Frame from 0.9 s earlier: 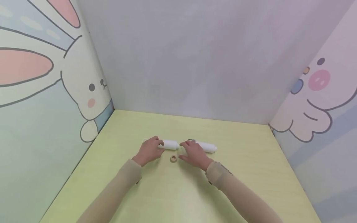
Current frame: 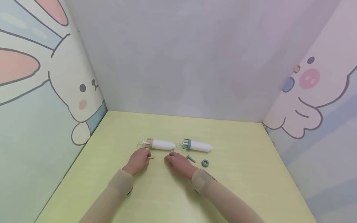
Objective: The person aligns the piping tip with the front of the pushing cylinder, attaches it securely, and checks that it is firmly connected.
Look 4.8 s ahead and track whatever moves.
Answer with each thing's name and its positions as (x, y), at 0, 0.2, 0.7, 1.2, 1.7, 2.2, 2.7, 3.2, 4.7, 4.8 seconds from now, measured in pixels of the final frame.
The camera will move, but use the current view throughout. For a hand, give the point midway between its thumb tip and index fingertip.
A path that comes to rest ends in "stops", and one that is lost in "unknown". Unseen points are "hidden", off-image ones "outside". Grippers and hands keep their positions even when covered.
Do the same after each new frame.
pink piping tip: (151, 158) (152, 158) (156, 157) (160, 155) (165, 156) (167, 156) (168, 156) (169, 155) (173, 154) (174, 154)
pink coupler ring: (167, 159) (167, 159) (169, 157) (171, 155) stops
left hand: (147, 161) (149, 161) (153, 160) (157, 158) (162, 158) (166, 158) (167, 158) (167, 158) (171, 157) (171, 157)
right hand: (167, 163) (167, 163) (169, 159) (170, 155) (171, 156) (170, 158) (169, 158) (169, 157) stops

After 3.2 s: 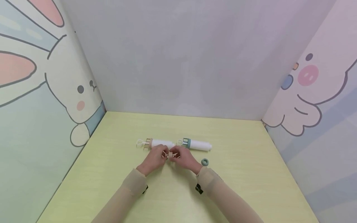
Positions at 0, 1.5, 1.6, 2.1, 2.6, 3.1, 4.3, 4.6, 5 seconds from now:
pink piping tip: (168, 155) (172, 154) (173, 154) (176, 154) (182, 156) (183, 155) (186, 149) stops
pink coupler ring: (171, 154) (172, 153) (172, 153) (174, 154) (178, 156) (179, 154) (181, 148) stops
left hand: (166, 158) (170, 157) (170, 157) (172, 158) (170, 151) (164, 146) (166, 147) (167, 149) (169, 149)
right hand: (169, 157) (169, 155) (169, 155) (170, 157) (175, 158) (176, 156) (179, 150) stops

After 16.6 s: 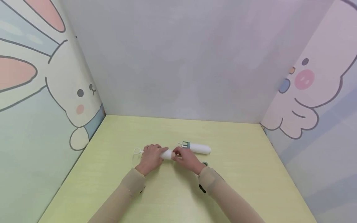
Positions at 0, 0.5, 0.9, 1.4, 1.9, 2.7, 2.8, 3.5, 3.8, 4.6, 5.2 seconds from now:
teal piping tip: hidden hidden hidden hidden hidden (193, 162) (193, 163) (193, 165) (194, 161) (193, 152) (195, 150)
teal coupler ring: (205, 164) (205, 164) (205, 164) (205, 164) (205, 164) (205, 164) (206, 164) (206, 165) (204, 161) (202, 151) (200, 151)
left hand: (164, 155) (162, 156) (161, 156) (161, 156) (172, 154) (191, 163) (191, 163) (189, 166) (191, 163) (191, 154) (195, 152)
right hand: (172, 157) (169, 157) (169, 156) (170, 154) (180, 149) (202, 165) (202, 166) (204, 168) (203, 162) (200, 154) (198, 154)

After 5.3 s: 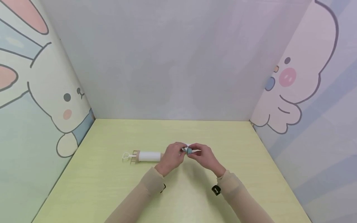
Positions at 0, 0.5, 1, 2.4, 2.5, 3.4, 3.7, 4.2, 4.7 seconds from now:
teal piping tip: (186, 149) (189, 151) (190, 151) (193, 153) (193, 153) (198, 154) (199, 153) (202, 156) (202, 157)
teal coupler ring: (190, 151) (189, 151) (189, 151) (188, 152) (189, 152) (193, 152) (194, 152) (197, 154) (197, 156)
right hand: (188, 153) (187, 153) (187, 153) (187, 155) (187, 155) (192, 155) (193, 155) (197, 156) (196, 158)

